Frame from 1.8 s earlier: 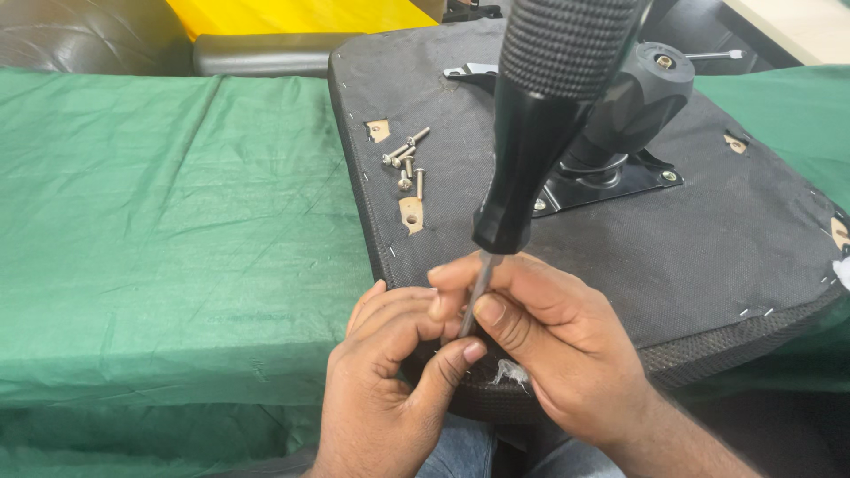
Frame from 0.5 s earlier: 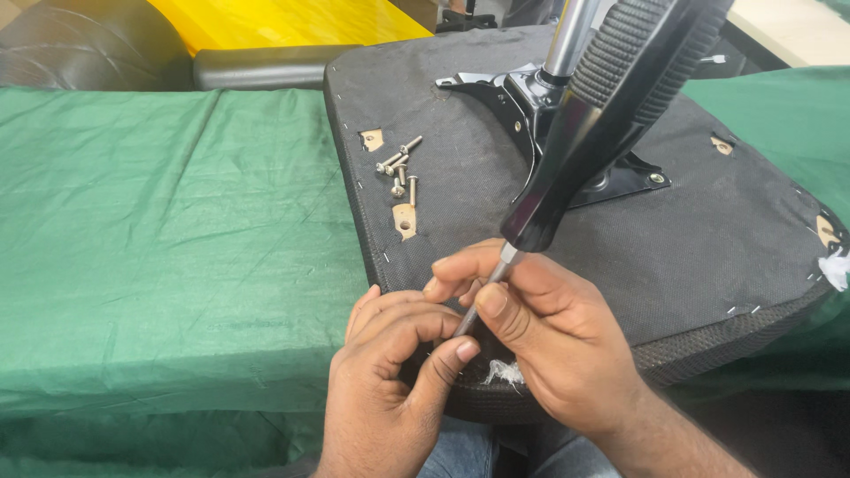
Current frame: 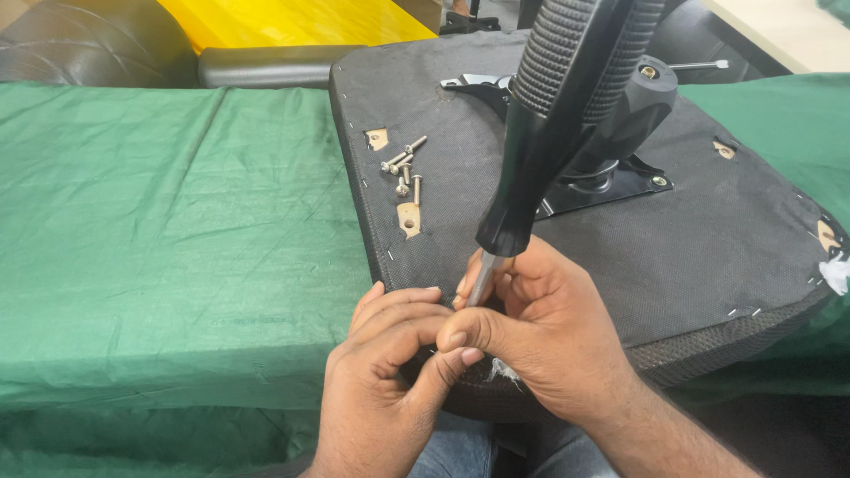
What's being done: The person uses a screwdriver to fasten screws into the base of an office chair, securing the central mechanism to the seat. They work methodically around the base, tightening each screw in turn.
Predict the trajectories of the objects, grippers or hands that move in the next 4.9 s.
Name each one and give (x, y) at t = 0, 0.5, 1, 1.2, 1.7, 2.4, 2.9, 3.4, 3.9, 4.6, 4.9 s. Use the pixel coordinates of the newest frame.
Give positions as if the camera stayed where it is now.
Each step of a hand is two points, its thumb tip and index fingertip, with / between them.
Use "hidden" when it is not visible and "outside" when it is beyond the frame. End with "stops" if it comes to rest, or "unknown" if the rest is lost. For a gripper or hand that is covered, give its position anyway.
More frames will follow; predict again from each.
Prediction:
black-handled screwdriver: (534, 166) (541, 170) (585, 210) (542, 176) (538, 166) (522, 163) (516, 176) (524, 178) (539, 181) (542, 174) (512, 170)
right hand: (456, 321)/(469, 292) (476, 304)/(460, 287) (451, 335)/(422, 289) (473, 305)/(420, 262) (459, 318)/(465, 289) (464, 306)/(463, 284) (472, 304)/(463, 279) (481, 306)/(440, 287) (467, 316)/(454, 291) (465, 325)/(458, 287) (478, 305)/(443, 293)

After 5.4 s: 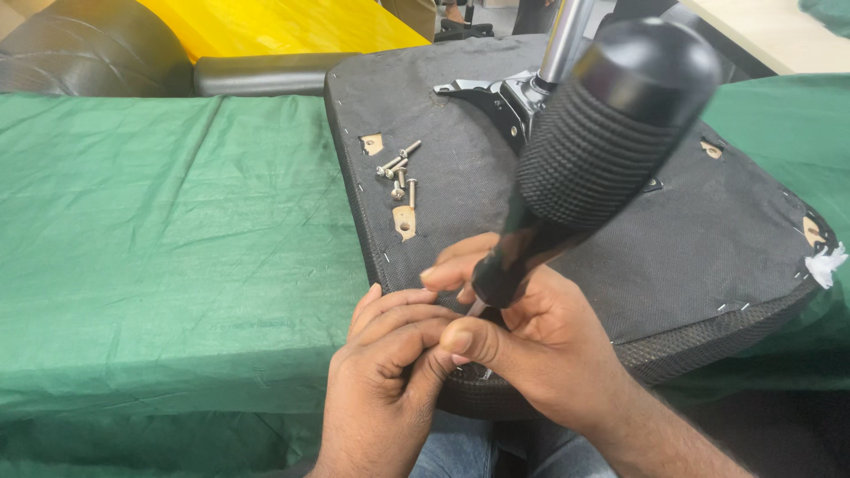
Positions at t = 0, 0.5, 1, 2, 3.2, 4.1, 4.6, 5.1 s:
black-handled screwdriver: (545, 219) (555, 191) (517, 176) (532, 175) (567, 207) (440, 171) (511, 191) (507, 185)
left hand: (466, 340)/(462, 337) (458, 333)/(461, 327) (467, 344)/(464, 326) (460, 341)/(459, 333) (458, 341)/(460, 336) (456, 339)/(458, 332) (467, 347)/(460, 318) (464, 342)/(461, 336)
right hand: (454, 333)/(440, 287) (491, 299)/(436, 285) (451, 314)/(461, 282) (482, 303)/(451, 293) (464, 340)/(458, 269) (471, 327)/(450, 270) (469, 310)/(457, 294) (491, 257)/(578, 75)

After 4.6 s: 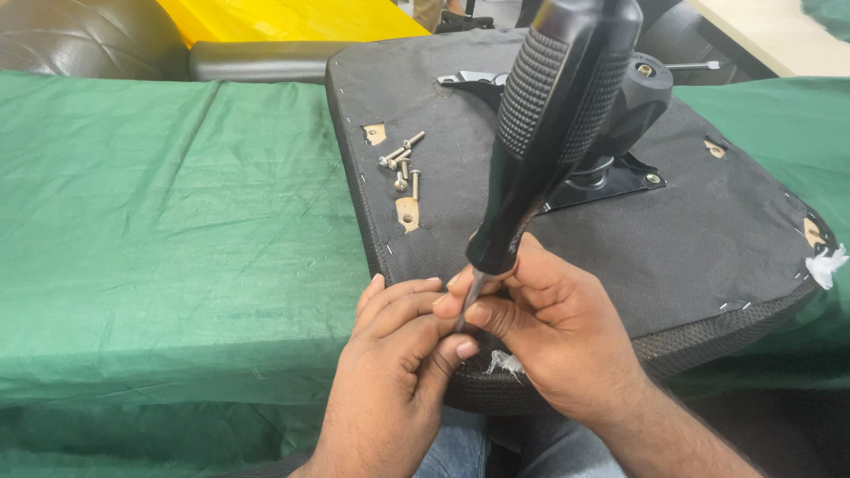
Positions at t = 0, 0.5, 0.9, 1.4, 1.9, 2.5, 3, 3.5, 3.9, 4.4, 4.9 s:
black-handled screwdriver: (518, 186) (519, 179) (526, 187) (523, 201) (700, 170) (649, 211) (592, 85) (417, 3) (397, 10) (383, 24) (368, 10)
silver screw: (416, 183) (416, 183) (416, 183) (416, 183) (416, 183) (422, 175) (368, 123) (378, 118) (364, 111) (367, 112) (356, 98)
left hand: (468, 342)/(462, 313) (465, 336)/(462, 331) (470, 346)/(468, 335) (467, 345)/(468, 333) (410, 218)/(413, 194) (435, 200)/(412, 168) (372, 125)/(354, 111) (389, 139)/(375, 125) (379, 127)/(368, 127) (388, 130)/(374, 126) (378, 121)/(371, 122)
right hand: (472, 304)/(460, 288) (501, 250)/(595, 70) (494, 257)/outside (495, 247)/(611, 36) (682, 160)/(757, 122) (631, 212)/(775, 152) (569, 100)/(722, 3) outside outside/(400, 0) (360, 6)/(382, 10) unknown

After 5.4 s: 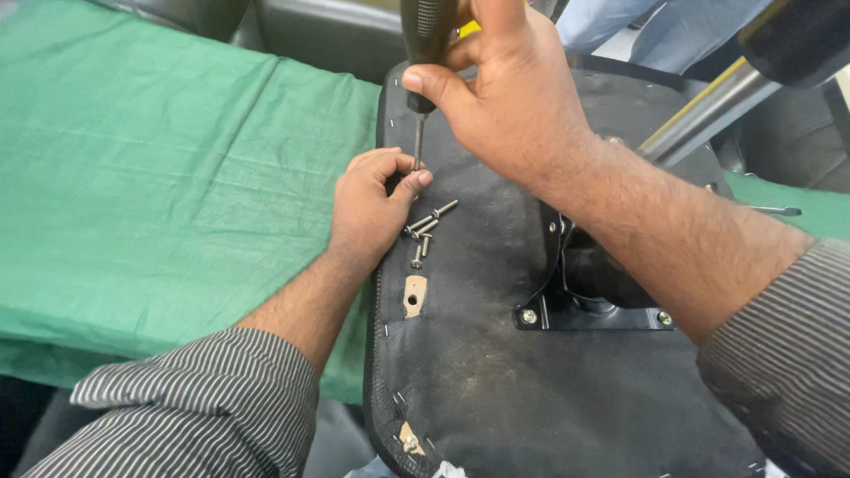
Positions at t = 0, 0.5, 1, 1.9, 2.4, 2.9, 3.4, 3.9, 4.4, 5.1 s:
black-handled screwdriver: (424, 73) (436, 56) (439, 49) (432, 55) (451, 42) (461, 44) (458, 51) (461, 46) (456, 42) (452, 38)
right hand: (414, 71)/outside (437, 77)/outside (443, 66)/outside (432, 67)/outside (438, 70)/outside (452, 67)/outside (448, 77)/outside (438, 77)/outside (427, 78)/outside (427, 79)/outside

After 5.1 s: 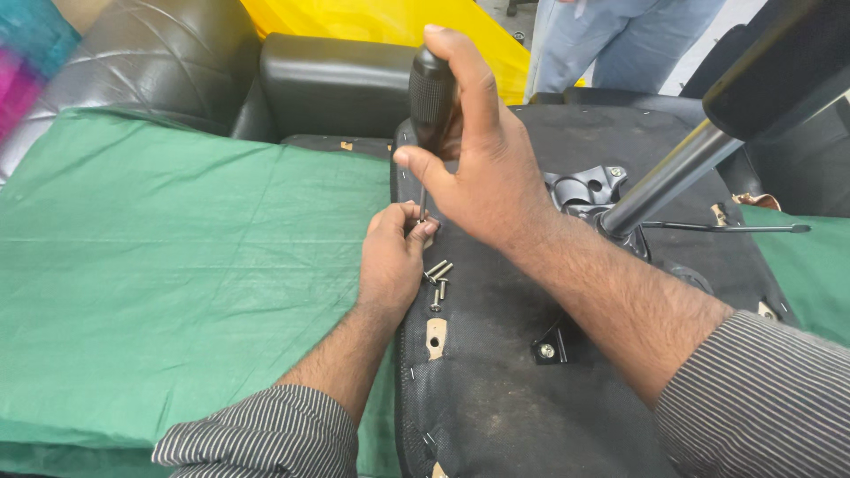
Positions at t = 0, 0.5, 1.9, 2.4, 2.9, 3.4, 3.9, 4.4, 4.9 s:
right hand: (411, 161)/(451, 43) (420, 150)/(460, 37) (413, 154)/(444, 38) (409, 147)/(436, 40) (419, 154)/(443, 49) (426, 153)/(460, 68) (437, 149)/(465, 45) (422, 154)/(461, 66) (414, 153)/(452, 64)

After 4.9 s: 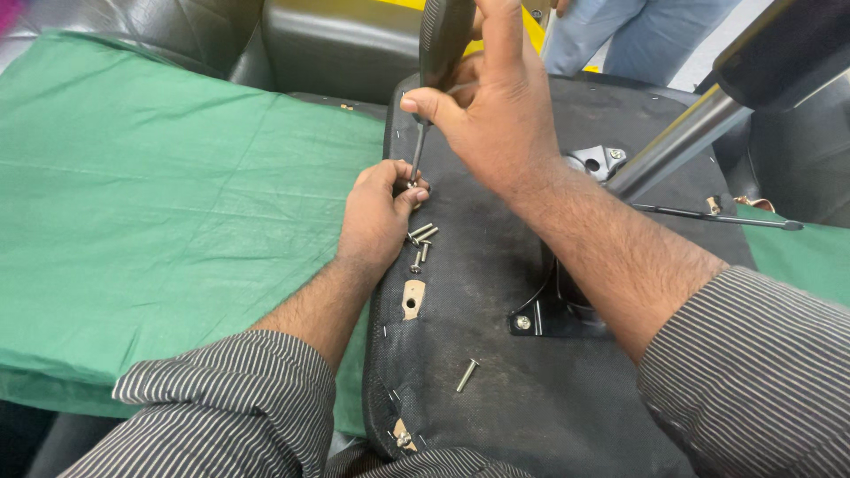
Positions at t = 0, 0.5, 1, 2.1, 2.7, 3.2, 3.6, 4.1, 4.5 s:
black-handled screwdriver: (432, 82) (434, 84) (430, 83) (435, 75) (443, 70) (442, 70) (417, 67) (438, 71) (443, 75)
left hand: (421, 191)/(413, 180) (419, 190)/(413, 175) (418, 190)/(412, 176) (423, 183)/(412, 175) (428, 166)/(418, 168) (434, 165)/(415, 149) (421, 156)/(415, 157) (420, 166)/(423, 154) (427, 162)/(414, 160)
right hand: (417, 99)/outside (417, 97)/(462, 4) (424, 87)/(454, 9) (422, 96)/outside (415, 83)/outside (416, 73)/outside (424, 81)/outside (414, 82)/outside (417, 76)/outside

